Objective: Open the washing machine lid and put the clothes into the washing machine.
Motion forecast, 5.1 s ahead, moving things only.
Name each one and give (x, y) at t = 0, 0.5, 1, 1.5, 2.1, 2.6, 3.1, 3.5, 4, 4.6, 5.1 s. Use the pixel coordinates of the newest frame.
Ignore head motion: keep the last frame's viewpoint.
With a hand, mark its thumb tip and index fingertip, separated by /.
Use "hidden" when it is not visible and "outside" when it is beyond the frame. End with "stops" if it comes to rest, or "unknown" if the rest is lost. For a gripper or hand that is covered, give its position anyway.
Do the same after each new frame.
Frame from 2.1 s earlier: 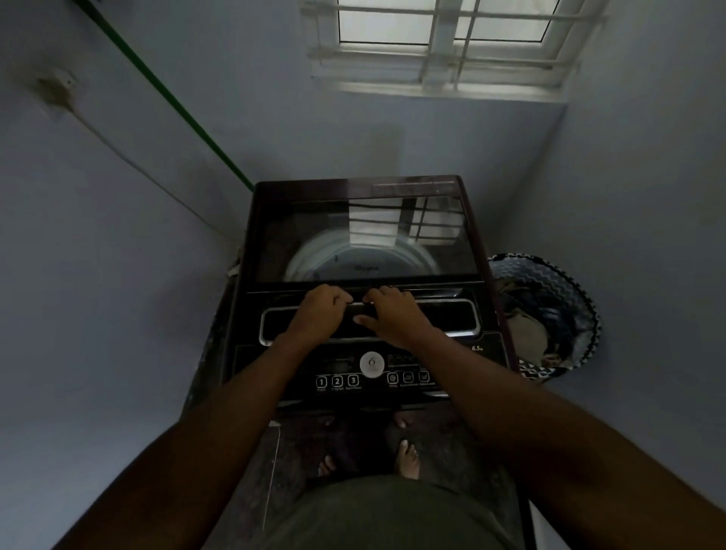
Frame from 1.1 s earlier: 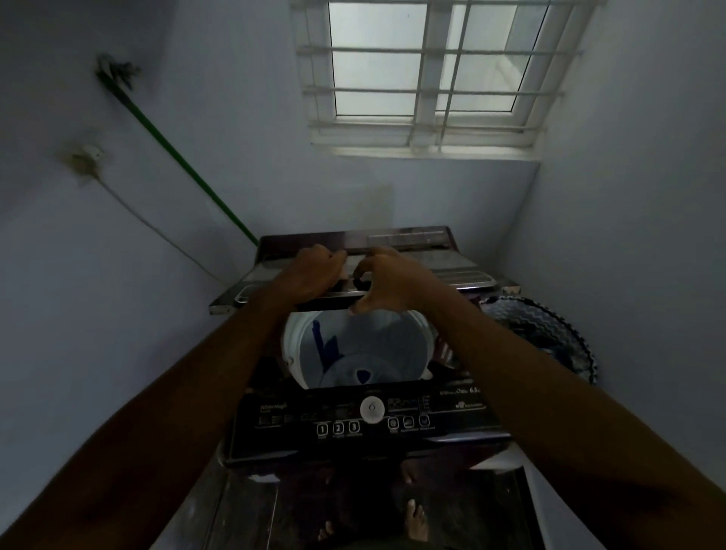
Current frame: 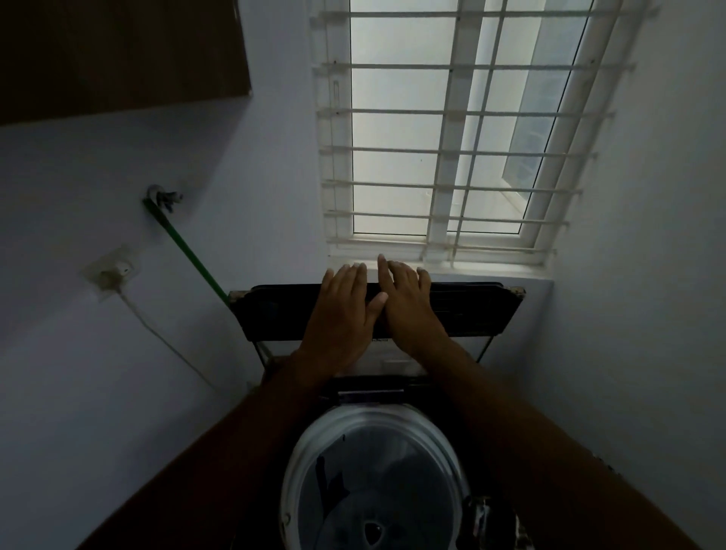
glass washing machine lid with black handle: (374, 342) (374, 325) (374, 317) (373, 313) (371, 311) (371, 309) (359, 303) stops
left hand: (383, 293)/(362, 268) (382, 264)/(361, 238) (372, 254)/(361, 227) (366, 276)/(360, 225) (366, 271)/(360, 227) (361, 280)/(360, 248) (406, 317)/(399, 336) (465, 406)/(457, 420) (529, 492)/(530, 499) (591, 518)/(589, 519) (575, 544)/(551, 527)
right hand: (374, 303)/(385, 255) (369, 273)/(381, 235) (366, 280)/(378, 231) (368, 277)/(378, 230) (368, 276)/(376, 231) (381, 283)/(375, 248) (430, 335)/(424, 327) (494, 427)/(494, 433) (583, 524)/(585, 544) (639, 543)/(630, 538) outside

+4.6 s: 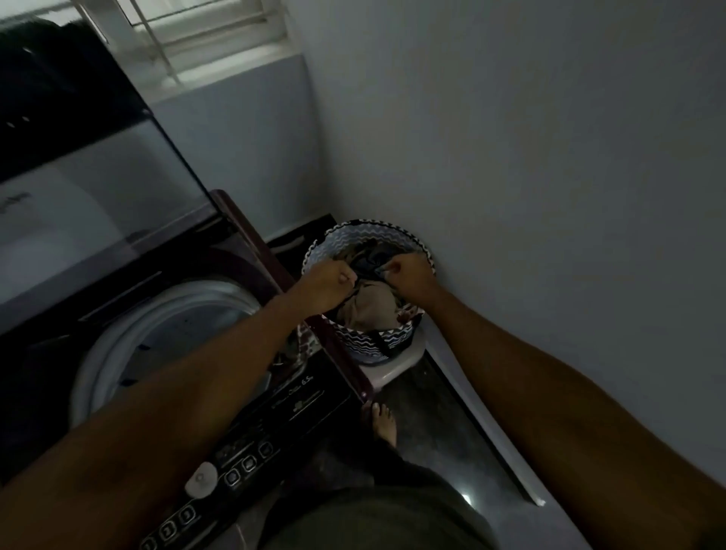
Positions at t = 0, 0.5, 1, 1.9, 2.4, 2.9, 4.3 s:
beige garment: (372, 307) (373, 310) (373, 303) (349, 233) (236, 252) (172, 315) hidden
left hand: (350, 283)/(352, 283) (360, 303)/(345, 300) (366, 309)/(342, 265) (331, 203)/(319, 204) (183, 249)/(180, 224) (136, 336)/(110, 310) (325, 253)/(330, 246)
right hand: (389, 278)/(386, 276) (377, 303)/(391, 297) (376, 271)/(370, 274) (344, 231)/(335, 235) (222, 238)/(212, 240) (168, 310)/(160, 315) (351, 249)/(347, 253)

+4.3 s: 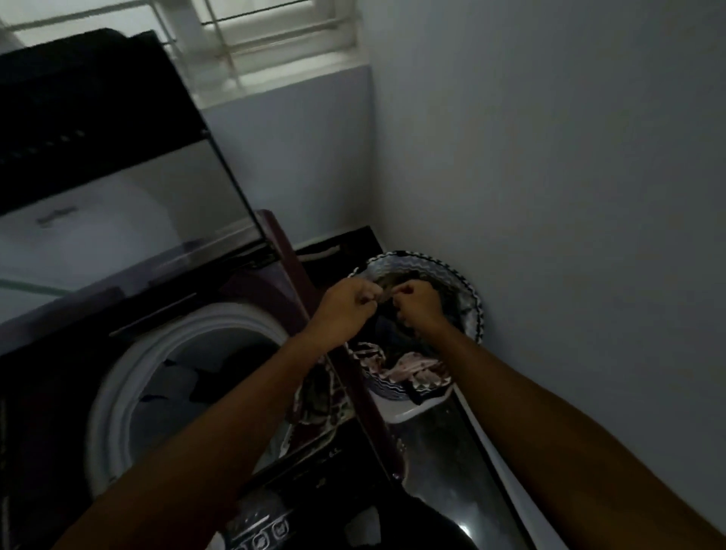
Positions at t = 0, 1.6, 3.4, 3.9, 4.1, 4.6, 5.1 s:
dark blue striped garment: (397, 332) (414, 292) (392, 248) (346, 271) (325, 263) (232, 327) (250, 368)
left hand: (370, 304)/(377, 296) (420, 288)/(410, 264) (367, 250)/(360, 206) (303, 262)/(308, 231) (257, 274)/(263, 236) (156, 362)/(147, 320) (212, 413)/(203, 367)
right hand: (397, 296)/(392, 299) (423, 244)/(427, 249) unknown

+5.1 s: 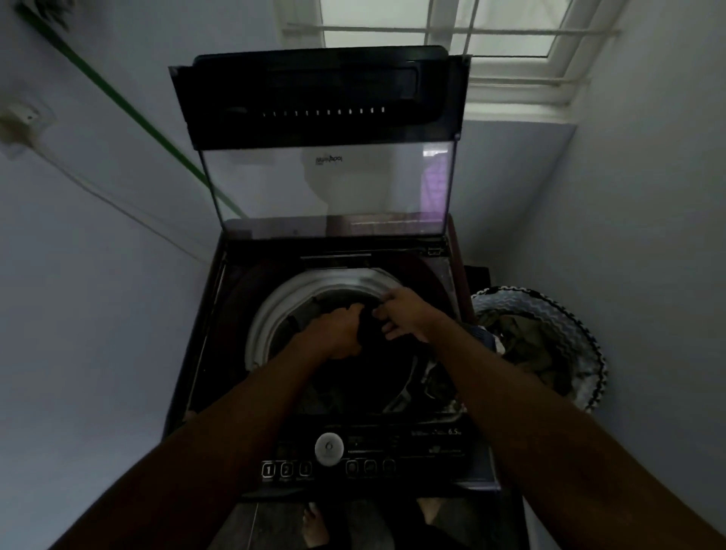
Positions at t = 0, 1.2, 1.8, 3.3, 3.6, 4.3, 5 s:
dark blue striped garment: (372, 335) (451, 335) (358, 342) stops
pink and white striped garment: (527, 378) (527, 378) (527, 378) hidden (484, 375) (532, 327) (488, 290)
left hand: (360, 349)/(360, 312) (451, 320)/(465, 293) (341, 323)/(345, 331) (496, 336)/(510, 329) (499, 338)/(503, 327) (560, 343)/(552, 281) (494, 268)/(496, 243)
right hand: (377, 313)/(378, 306) (469, 315)/(474, 315) (362, 331)/(361, 318) unknown

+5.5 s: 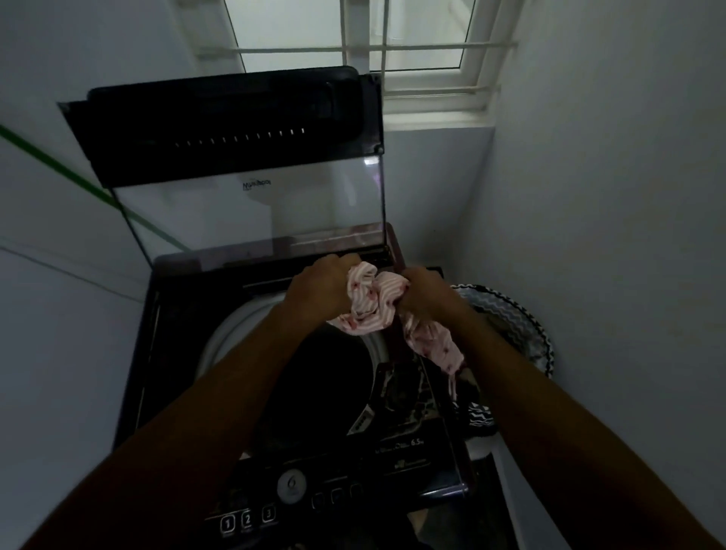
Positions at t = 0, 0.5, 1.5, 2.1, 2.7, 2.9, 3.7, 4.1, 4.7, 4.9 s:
pink and white striped garment: (386, 304) (302, 322) (341, 365) (307, 367) stops
olive green garment: (505, 332) (505, 332) (505, 332) (505, 332) (505, 332) (505, 332) (462, 350) (477, 303) (457, 292) (438, 291)
left hand: (362, 301)/(359, 273) (288, 331)/(276, 280) (299, 363)/(297, 332) (308, 354)/(309, 344) (444, 324)/(457, 316) (456, 325)/(467, 317) (456, 326)/(458, 316) (483, 319)/(473, 292) (464, 287)/(458, 266) (438, 320)/(430, 268)
right hand: (390, 303)/(396, 292) (283, 302)/(290, 305) (376, 325)/(376, 322) (306, 339)/(315, 350) (473, 325)/(472, 323) (482, 340)/(479, 342) (446, 329)/(450, 331) (489, 290)/(498, 285) (473, 304)/(462, 307) (445, 276)/(441, 278)

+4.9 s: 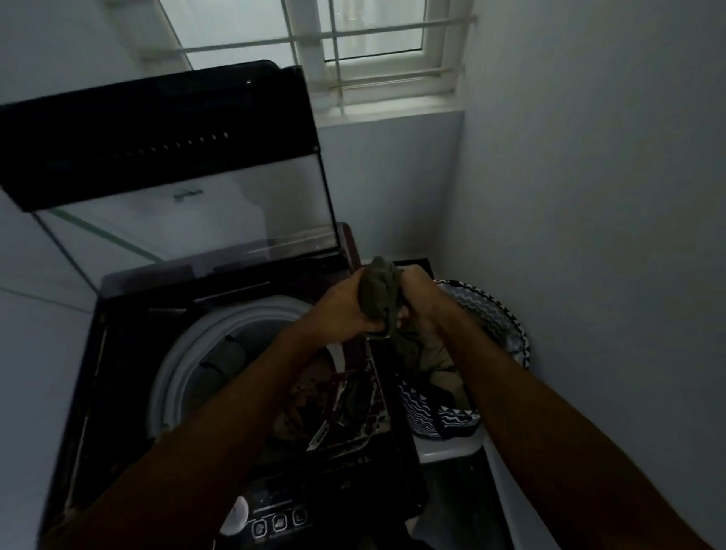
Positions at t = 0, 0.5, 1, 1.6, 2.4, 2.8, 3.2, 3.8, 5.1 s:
olive green garment: (382, 297) (316, 304) (229, 326) (209, 400) hidden hidden hidden hidden hidden
khaki brown garment: (440, 369) (440, 369) (440, 369) (440, 369) (440, 369) (440, 369) (455, 345) (452, 326) (359, 275)
left hand: (382, 329)/(376, 271) (299, 326)/(295, 286) (228, 350)/(232, 313) (227, 351)/(246, 336) (427, 321)/(425, 325) (443, 312)/(441, 315) (436, 314)/(436, 314) (441, 320)/(428, 309) (353, 287)/(340, 233)
right hand: (392, 280)/(385, 283) (352, 345)/(360, 312) (252, 329)/(244, 312) (249, 341)/(243, 336) (438, 324)/(432, 323) (450, 316)/(448, 319) (440, 329)/(444, 320) (433, 311)/(432, 311) (352, 263)/(340, 252)

